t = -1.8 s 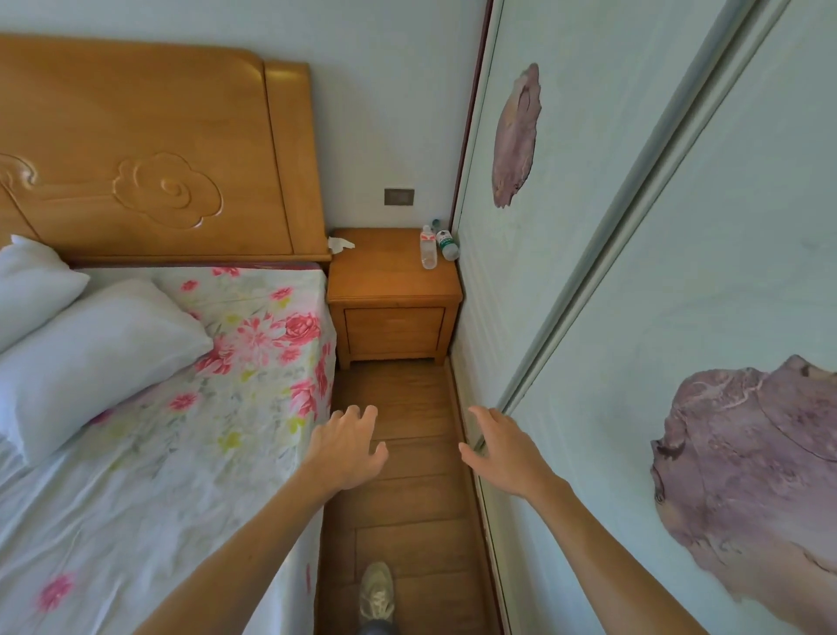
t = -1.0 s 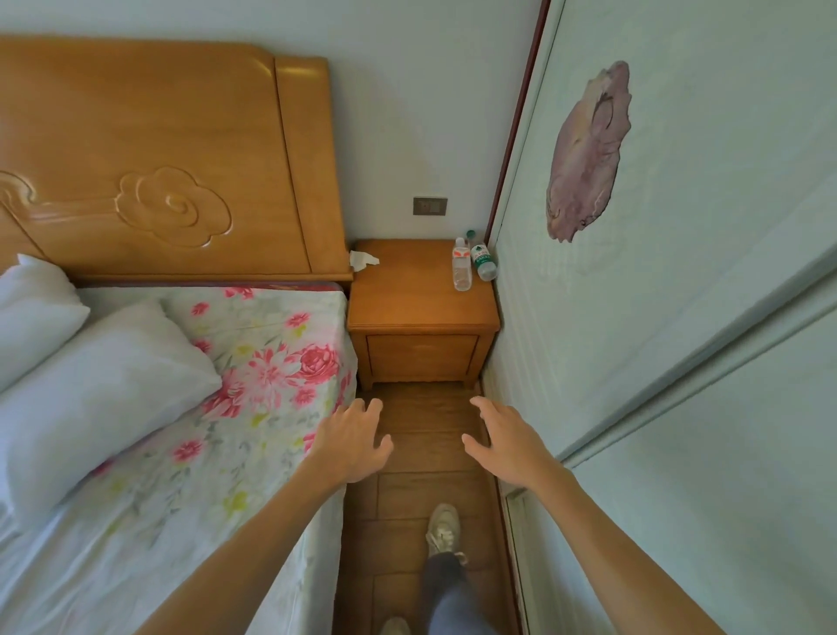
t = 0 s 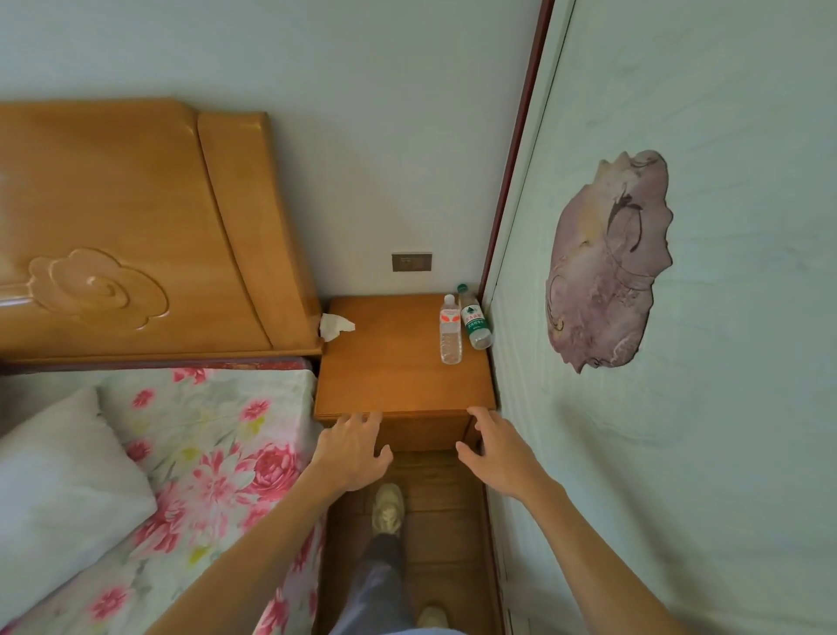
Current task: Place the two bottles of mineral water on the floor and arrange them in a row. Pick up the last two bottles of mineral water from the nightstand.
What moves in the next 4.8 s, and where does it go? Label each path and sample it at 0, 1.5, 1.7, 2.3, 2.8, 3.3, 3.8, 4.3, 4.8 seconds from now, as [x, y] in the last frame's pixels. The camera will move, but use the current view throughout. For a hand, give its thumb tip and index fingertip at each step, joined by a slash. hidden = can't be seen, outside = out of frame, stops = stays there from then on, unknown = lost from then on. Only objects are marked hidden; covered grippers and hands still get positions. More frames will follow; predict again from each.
clear water bottle with white cap and red-white label: [450, 331] [450, 331] [450, 331] [450, 331] [452, 329] [451, 329] [436, 311] [421, 275] [395, 215]
clear water bottle with green cap and green-white label: [475, 319] [475, 319] [475, 319] [475, 319] [470, 315] [471, 317] [465, 306] [458, 264] [441, 223]
left hand: [395, 440]/[382, 414] [434, 307]/[428, 301] [434, 314]/[427, 311] [450, 323]/[438, 317] [469, 329]/[439, 311] [465, 326]/[439, 311] [447, 314]/[429, 292] [430, 282]/[410, 248] [408, 225]/[382, 182]
right hand: [454, 438]/[465, 406] [461, 306]/[476, 299] [460, 306]/[474, 302] [466, 319]/[480, 314] [462, 316]/[480, 304] [460, 317]/[482, 308] [451, 302]/[473, 298] [445, 263]/[466, 251] [429, 229]/[447, 209]

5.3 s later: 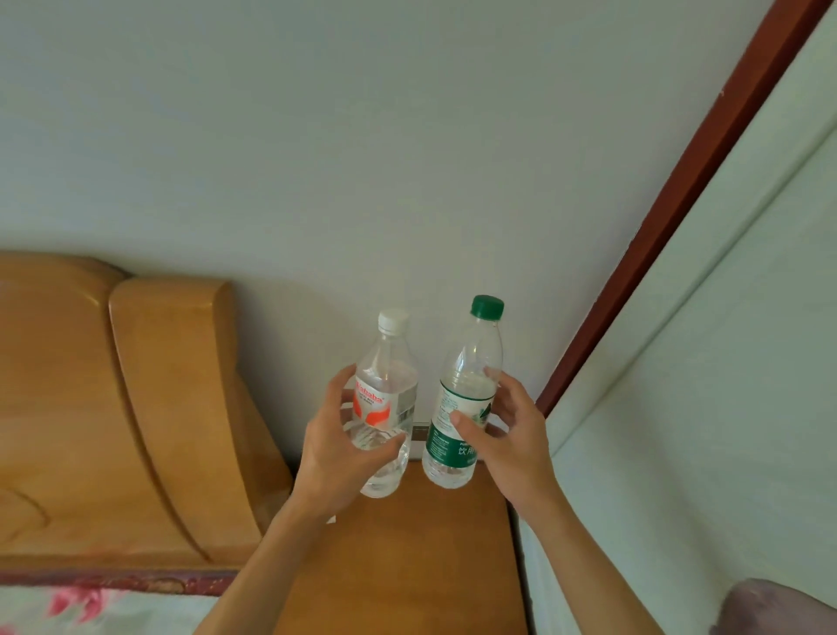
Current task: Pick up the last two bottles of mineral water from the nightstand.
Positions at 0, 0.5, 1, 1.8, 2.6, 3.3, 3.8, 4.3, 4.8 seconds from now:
clear water bottle with white cap and red-white label: [385, 405] [271, 401] outside hidden hidden hidden hidden hidden hidden
clear water bottle with green cap and green-white label: [464, 397] [381, 380] outside hidden hidden hidden hidden hidden hidden
left hand: [409, 436]/[366, 369] [302, 451]/[257, 385] outside unknown
right hand: [451, 418]/[479, 372] [375, 411]/[391, 351] outside unknown

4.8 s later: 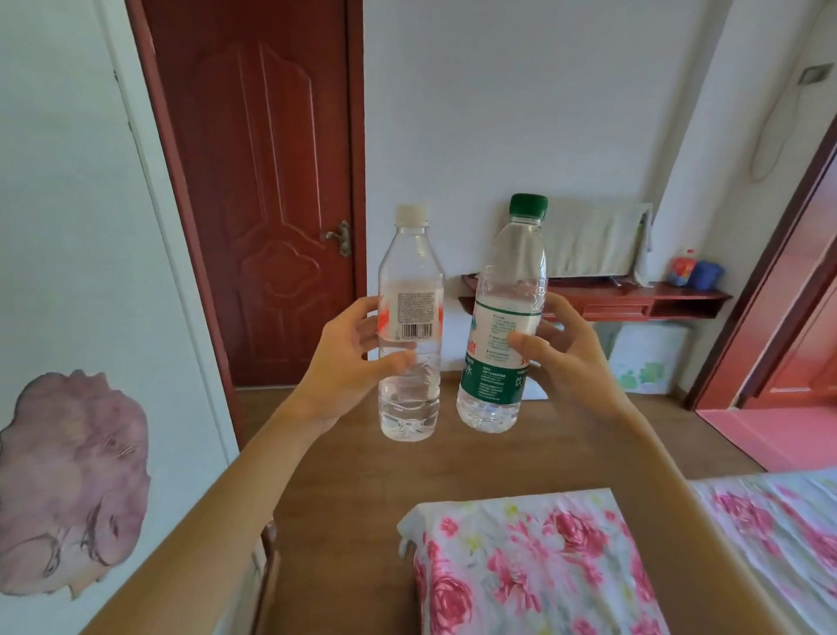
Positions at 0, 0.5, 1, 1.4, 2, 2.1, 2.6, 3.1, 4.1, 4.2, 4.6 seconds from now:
clear water bottle with white cap and red-white label: [411, 326] [378, 293] [345, 245] [330, 238] [335, 223] [340, 218] [350, 212] [351, 208] [320, 190] [318, 189] [300, 189]
clear water bottle with green cap and green-white label: [506, 318] [443, 286] [392, 251] [369, 238] [370, 223] [373, 218] [379, 212] [373, 205] [340, 189] [337, 187] [320, 185]
left hand: [419, 357]/[403, 309] [384, 312]/[374, 280] [347, 259]/[342, 237] [330, 250]/[327, 231] [338, 231]/[332, 216] [343, 226]/[337, 212] [353, 217]/[347, 208] [354, 212]/[349, 206] [324, 193]/[317, 188] [321, 192]/[314, 187] [306, 193]/[296, 185]
right hand: [510, 341]/[513, 301] [447, 300]/[447, 274] [391, 261]/[397, 240] [368, 245]/[376, 229] [371, 227]/[375, 216] [374, 223]/[378, 213] [381, 216]/[382, 207] [375, 208]/[376, 200] [342, 191]/[341, 186] [338, 188]/[337, 184] [323, 187]/[319, 182]

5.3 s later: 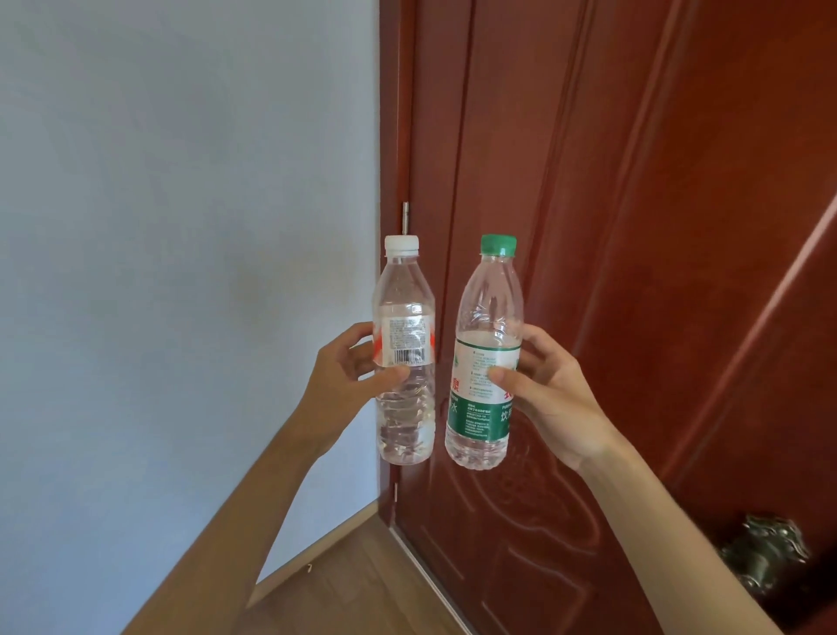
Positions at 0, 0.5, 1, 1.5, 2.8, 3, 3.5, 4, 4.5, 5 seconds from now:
clear water bottle with white cap and red-white label: [404, 351] [303, 296] [210, 287] [121, 314] outside outside outside outside outside outside
clear water bottle with green cap and green-white label: [485, 356] [365, 294] [255, 264] [168, 286] outside outside outside outside outside outside
left hand: [405, 369]/[396, 330] [304, 310]/[299, 286] [216, 297]/[200, 278] [141, 317]/[102, 312] outside outside outside outside outside outside
right hand: [492, 376]/[491, 333] [364, 308]/[372, 278] [264, 275]/[256, 250] [186, 294]/[161, 274] outside outside outside outside outside outside

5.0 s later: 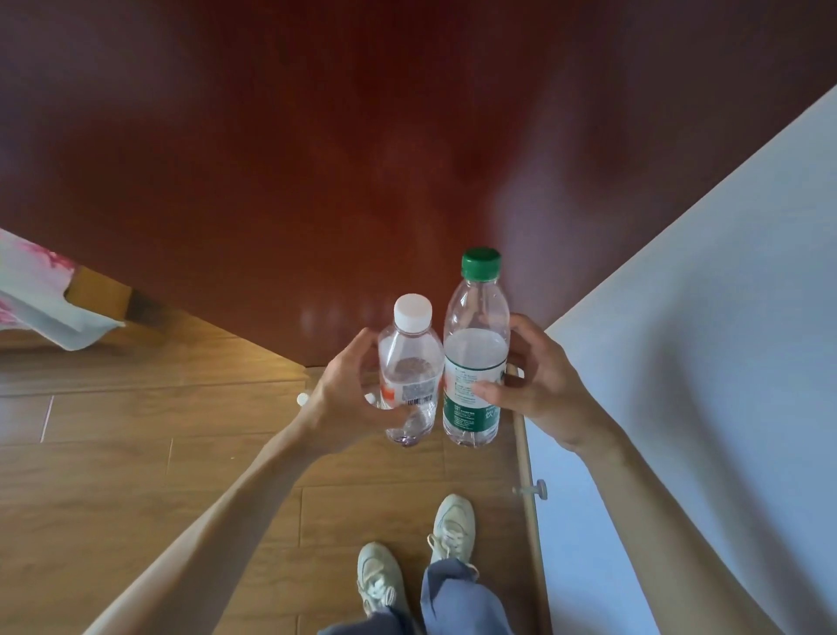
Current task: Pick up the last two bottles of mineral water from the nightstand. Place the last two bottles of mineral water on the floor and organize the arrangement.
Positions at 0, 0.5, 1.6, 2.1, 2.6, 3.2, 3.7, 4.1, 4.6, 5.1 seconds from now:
clear water bottle with white cap and red-white label: [411, 372] [420, 395] [429, 417] [430, 419] [430, 416] [429, 410] stops
clear water bottle with green cap and green-white label: [476, 352] [464, 386] [453, 420] [453, 415] [451, 415] stops
left hand: [414, 410]/[398, 353] [422, 421]/[414, 380] [436, 430]/[429, 399] [436, 429]/[429, 406] [432, 422]/[427, 401] [433, 420]/[428, 398] [434, 421]/[429, 405] [426, 430]/[421, 421] [397, 477]/[382, 456] [303, 585]/[291, 561]
right hand: [471, 386]/[483, 328] [468, 413]/[475, 366] [452, 430]/[457, 398] [454, 423]/[455, 394] [447, 423]/[453, 396] [445, 426]/[452, 399] [447, 423]/[452, 396] [447, 424]/[452, 401] [437, 479]/[443, 457] [351, 570]/[363, 525]

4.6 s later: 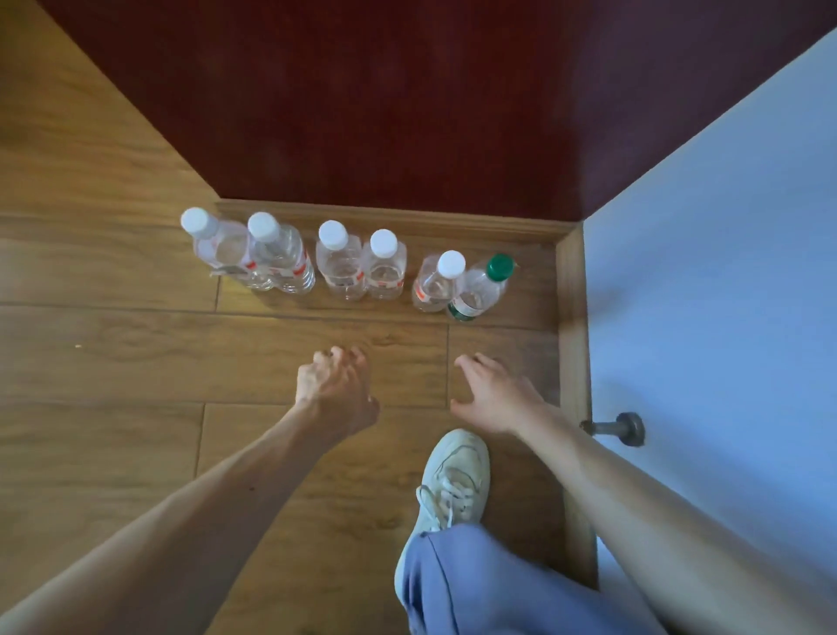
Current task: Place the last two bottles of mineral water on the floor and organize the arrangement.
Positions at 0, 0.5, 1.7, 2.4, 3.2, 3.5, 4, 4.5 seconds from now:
left hand: [377, 391]/[351, 354] outside unknown
right hand: [450, 401]/[459, 366] outside/[295, 492] unknown

